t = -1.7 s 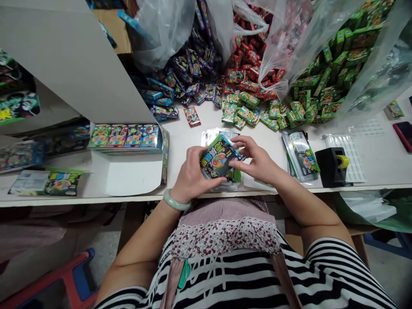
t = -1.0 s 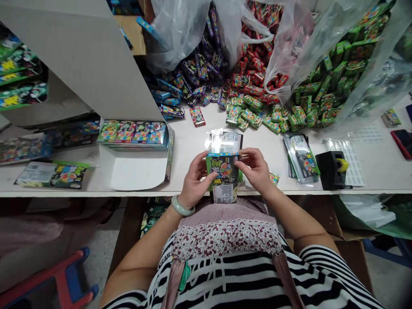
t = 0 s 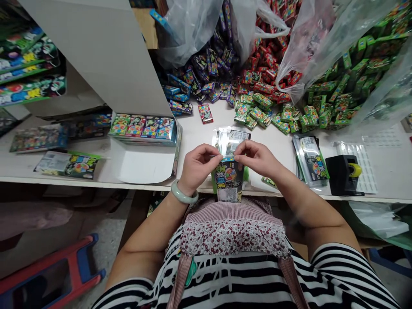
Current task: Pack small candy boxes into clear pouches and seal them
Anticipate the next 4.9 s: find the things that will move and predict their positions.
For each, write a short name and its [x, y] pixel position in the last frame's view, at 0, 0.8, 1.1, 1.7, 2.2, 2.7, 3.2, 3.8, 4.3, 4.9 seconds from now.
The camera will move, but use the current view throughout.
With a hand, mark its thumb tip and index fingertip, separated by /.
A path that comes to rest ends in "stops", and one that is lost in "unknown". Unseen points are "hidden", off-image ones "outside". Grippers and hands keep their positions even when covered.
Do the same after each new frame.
printed clear pouch with blue candy box: [228, 179] [234, 178] [228, 178] [228, 177] [226, 170] [233, 166] stops
left hand: [223, 157]/[219, 157] [222, 165]/[220, 159] [222, 164]/[219, 159] [221, 159]/[221, 156] [220, 150]/[220, 147] [265, 179]/[272, 173] [265, 186]/[274, 183] [265, 188]/[274, 184] [261, 171]/[257, 166] [263, 167]/[263, 159]
right hand: [231, 158]/[236, 157] [236, 156]/[238, 158] [235, 160]/[238, 162] [238, 158]/[236, 157] [290, 165]/[287, 163] [283, 174]/[285, 166] [287, 166]/[287, 161] [285, 165]/[285, 158] [286, 169]/[285, 163] [283, 172]/[283, 167]

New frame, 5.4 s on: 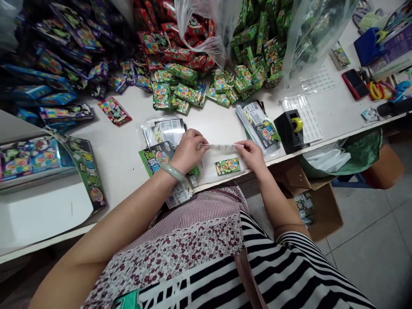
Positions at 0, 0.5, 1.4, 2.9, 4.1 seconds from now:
right hand: [235, 146]/[235, 145] [235, 141]/[236, 143] [235, 144]/[238, 147] [221, 146]/[224, 147] [245, 135]/[247, 136]

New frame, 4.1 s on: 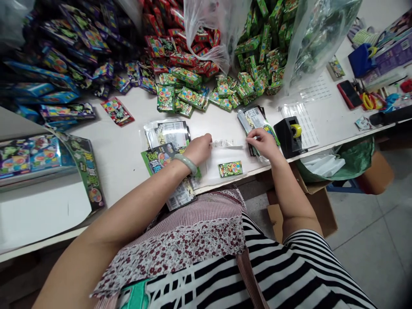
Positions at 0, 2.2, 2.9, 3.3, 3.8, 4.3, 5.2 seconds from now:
clear pouch with green and black card: hidden [158, 171] [167, 165] [164, 163] [131, 171] [124, 187] [110, 195]
right hand: [246, 139]/[248, 139] [151, 151]/[153, 150] [174, 148]/[168, 125] [171, 146]/[167, 128] [153, 139]/[150, 127] [153, 148]/[157, 133] [152, 167]/[154, 163]

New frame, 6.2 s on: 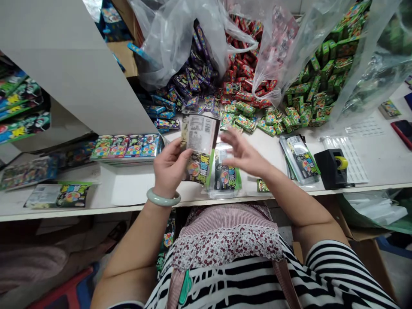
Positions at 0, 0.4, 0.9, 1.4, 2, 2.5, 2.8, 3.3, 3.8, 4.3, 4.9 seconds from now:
clear pouch with green and black card: [198, 149] [207, 160] [215, 181] [220, 188] [215, 189] [213, 192] [212, 191] [217, 190] [229, 183] stops
white label strip: hidden hidden hidden hidden hidden hidden hidden hidden [264, 174] [262, 167] [260, 161]
left hand: [194, 150]/[190, 137] [203, 156]/[199, 148] [204, 165]/[197, 154] [211, 172]/[206, 158] [208, 165]/[209, 161] [210, 166]/[206, 168] [207, 174]/[206, 171] [212, 173]/[213, 163] [211, 166]/[207, 164] stops
right hand: [217, 157]/[215, 139] [217, 174]/[217, 166] [223, 193]/[230, 190] [228, 174]/[230, 152] [227, 165]/[228, 160] [219, 166]/[225, 165] [225, 172]/[223, 169] [230, 170]/[227, 171] [280, 178]/[276, 170] [279, 167]/[274, 164] [274, 159]/[272, 159]

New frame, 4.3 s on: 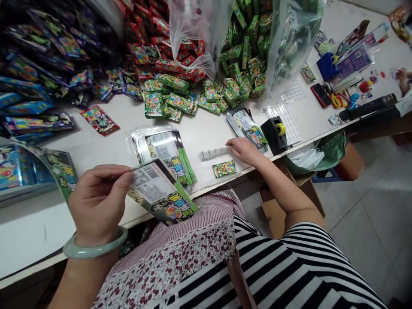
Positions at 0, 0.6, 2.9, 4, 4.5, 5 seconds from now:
clear pouch with green and black card: [161, 191] [161, 191] [141, 167] [175, 157] [154, 153] [150, 163]
small green candy box: hidden hidden hidden [200, 131] [185, 131] [169, 150]
left hand: [136, 174]/[123, 171] [139, 175]/[127, 170] [97, 182]/[88, 175] [167, 170]/[183, 141] [155, 173]/[140, 134] [157, 184]/[136, 148]
right hand: [231, 149]/[225, 147] [224, 141]/[223, 142] [172, 100]/[170, 105] [205, 145]/[195, 124] [192, 147]/[175, 117] [176, 176]/[153, 138]

